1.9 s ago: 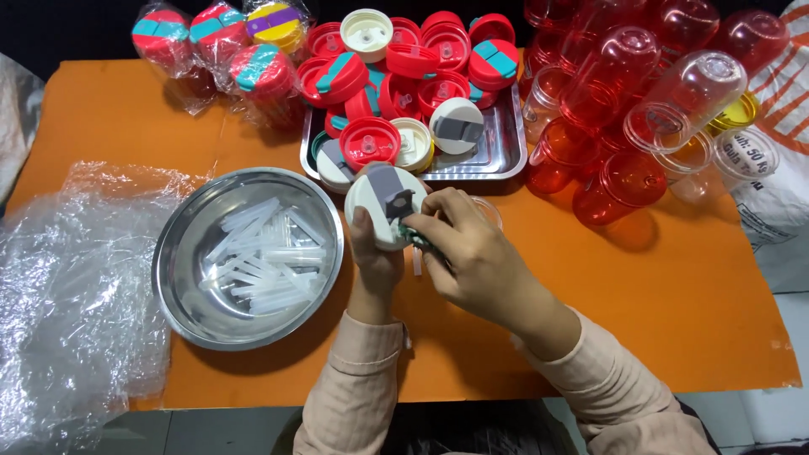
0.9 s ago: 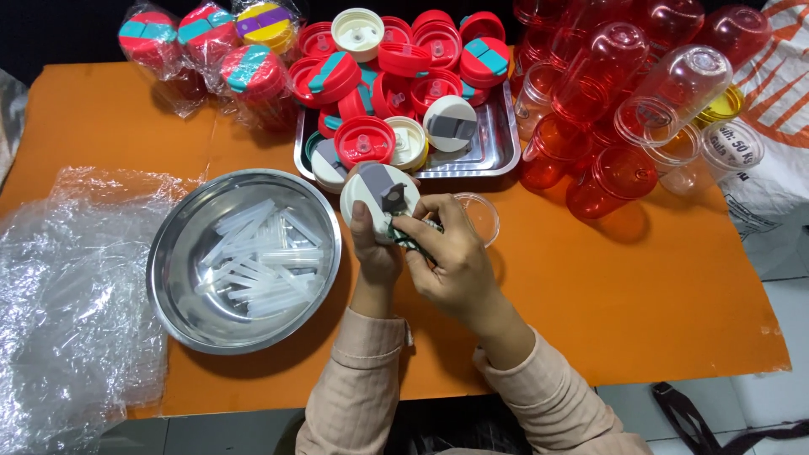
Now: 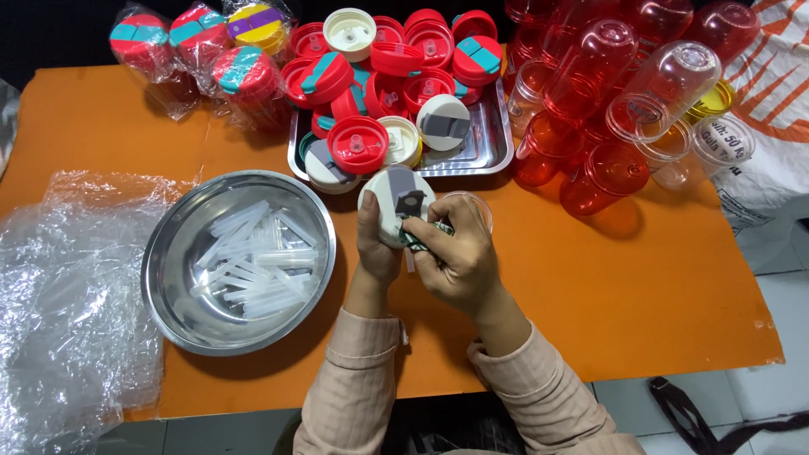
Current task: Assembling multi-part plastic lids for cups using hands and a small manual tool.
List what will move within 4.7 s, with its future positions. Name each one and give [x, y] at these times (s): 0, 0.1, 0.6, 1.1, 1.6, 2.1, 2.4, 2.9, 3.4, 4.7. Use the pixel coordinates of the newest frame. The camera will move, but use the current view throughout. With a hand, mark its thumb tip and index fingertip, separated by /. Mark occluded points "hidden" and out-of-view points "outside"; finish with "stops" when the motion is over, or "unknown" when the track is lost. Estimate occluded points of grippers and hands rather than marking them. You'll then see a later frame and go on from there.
white cup lid with gray flip tab: [397, 205] [408, 211] [409, 211] [394, 203] [393, 204] [399, 205] [396, 205] [403, 206] [389, 204] [409, 217]
green and white patterned cloth: [423, 234] [427, 236] [436, 235] [424, 220] [433, 216] [447, 216] [434, 211] [442, 206] [436, 214] [458, 227]
left hand: [366, 185]/[413, 178] [375, 188]/[426, 199] [372, 178]/[428, 208] [358, 193]/[408, 174] [361, 205]/[406, 177] [361, 186]/[424, 186] [374, 193]/[423, 198] [384, 192]/[426, 190] [372, 200]/[397, 174] [376, 197]/[406, 166]
right hand: [423, 235]/[403, 226] [423, 240]/[403, 232] [436, 237]/[414, 230] [426, 232]/[406, 210] [440, 228]/[414, 212] [442, 219]/[434, 193] [430, 217]/[414, 198] [443, 211]/[420, 197] [438, 219]/[414, 211] [462, 223]/[432, 205]

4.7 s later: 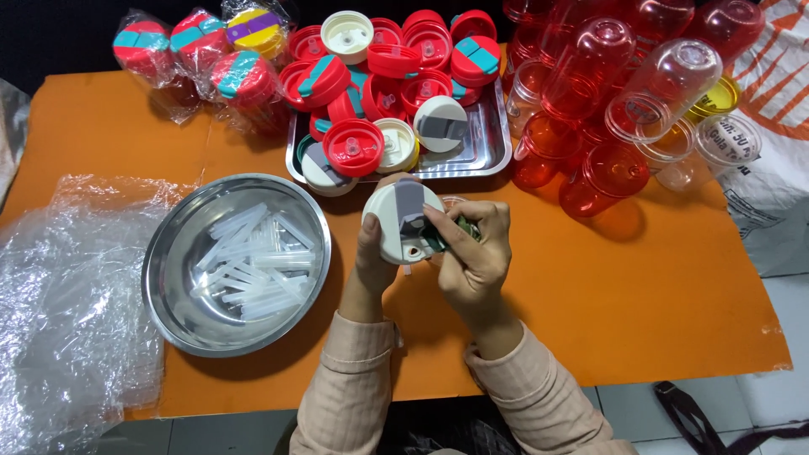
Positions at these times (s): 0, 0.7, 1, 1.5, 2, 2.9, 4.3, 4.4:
white cup lid with gray flip tab: [404, 221] [373, 203] [395, 225] [400, 219] [392, 216] [401, 232] [395, 201] [393, 202]
green and white patterned cloth: [451, 231] [427, 271] [410, 291] [422, 290] [438, 233] [439, 223] [433, 249] [440, 247]
left hand: [370, 201]/[401, 170] [337, 225]/[394, 170] [364, 244]/[400, 163] [436, 267]/[399, 154] [376, 248]/[384, 156] [352, 224]/[427, 187] [392, 244]/[380, 161] [387, 241]/[372, 162]
right hand: [455, 228]/[424, 210] [396, 262]/[408, 219] [414, 256]/[445, 189] [435, 239]/[439, 187] [424, 228]/[423, 214] [441, 222]/[435, 205] [425, 238]/[429, 227] [434, 231]/[436, 217]

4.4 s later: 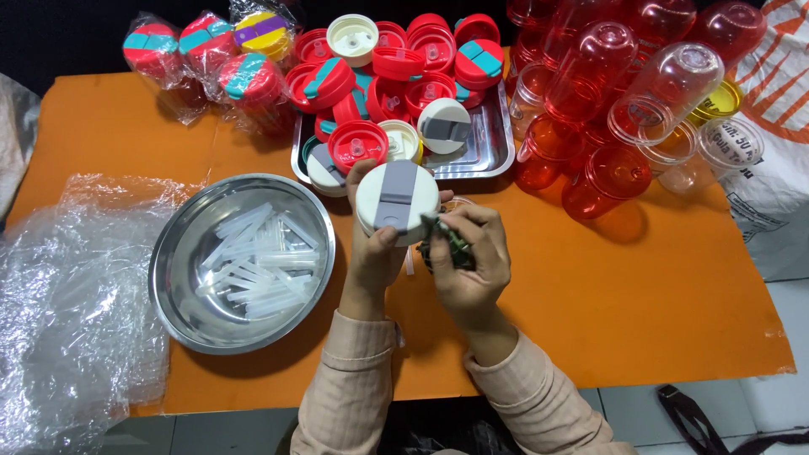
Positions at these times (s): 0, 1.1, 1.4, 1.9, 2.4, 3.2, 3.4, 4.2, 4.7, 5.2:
white cup lid with gray flip tab: [398, 201] [397, 219] [397, 218] [399, 205] [381, 194] [376, 223] [375, 234] [401, 200] [389, 201] [384, 203]
green and white patterned cloth: [445, 245] [462, 241] [444, 259] [449, 245] [423, 249] [424, 243] [422, 253] [425, 246] [412, 246] [401, 247]
left hand: [392, 240]/[378, 162] [353, 223]/[378, 172] [348, 206]/[397, 175] [385, 250]/[402, 178] [335, 220]/[372, 166] [323, 218]/[386, 175] [332, 213]/[388, 193] [382, 196]/[383, 172] [367, 227]/[374, 175] [347, 205]/[399, 168]
right hand: [439, 229]/[441, 216] [454, 226]/[456, 217] [430, 242]/[432, 234] [437, 226]/[446, 220] [411, 238]/[424, 205] [429, 243]/[415, 223] [430, 250]/[414, 234] [426, 240]/[424, 215] [426, 240]/[414, 227] [414, 251]/[402, 242]

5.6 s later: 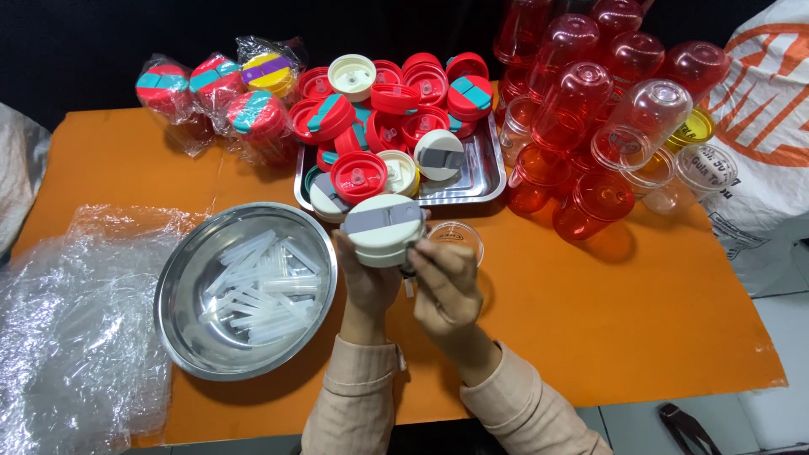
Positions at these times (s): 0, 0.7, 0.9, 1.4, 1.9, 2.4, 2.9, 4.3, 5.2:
white cup lid with gray flip tab: [384, 227] [393, 228] [391, 229] [391, 225] [380, 230] [375, 240] [357, 210] [396, 229] [403, 237]
green and white patterned cloth: [411, 263] [431, 263] [427, 267] [425, 265] [420, 266] [422, 255] [440, 250] [445, 208] [423, 217]
left hand: [346, 237]/[391, 198] [361, 240]/[386, 196] [359, 240]/[380, 189] [374, 258]/[380, 185] [335, 227]/[364, 191] [340, 226]/[378, 194] [296, 232]/[355, 187] [327, 216]/[418, 206] [358, 221]/[418, 216]
right hand: [422, 270]/[408, 259] [437, 263]/[426, 252] [427, 266]/[415, 263] [425, 262]/[415, 255] [421, 264]/[406, 256] [426, 252]/[415, 236] [446, 247]/[446, 226] [423, 208]/[419, 197] [427, 221]/[419, 206]

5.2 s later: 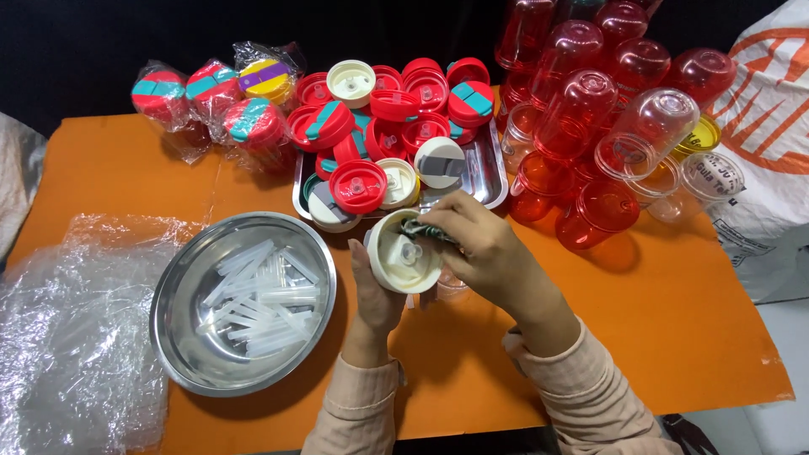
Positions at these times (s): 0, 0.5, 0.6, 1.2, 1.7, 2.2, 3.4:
white cup lid with gray flip tab: [404, 252] [419, 265] [418, 265] [397, 252] [391, 252] [396, 239] [423, 274]
green and white patterned cloth: [425, 231] [420, 241] [418, 246] [431, 237] [432, 247] [430, 258] [407, 277]
left hand: [358, 236]/[420, 230] [370, 239]/[421, 272] [376, 236]/[418, 274] [348, 233]/[392, 241] [334, 249]/[376, 238] [341, 239]/[393, 212] [378, 229]/[425, 235]
right hand: [429, 236]/[421, 221] [434, 235]/[417, 235] [429, 240]/[412, 241] [424, 237]/[429, 245] [425, 242]/[438, 257] [421, 251]/[436, 268] [422, 274]/[401, 269]

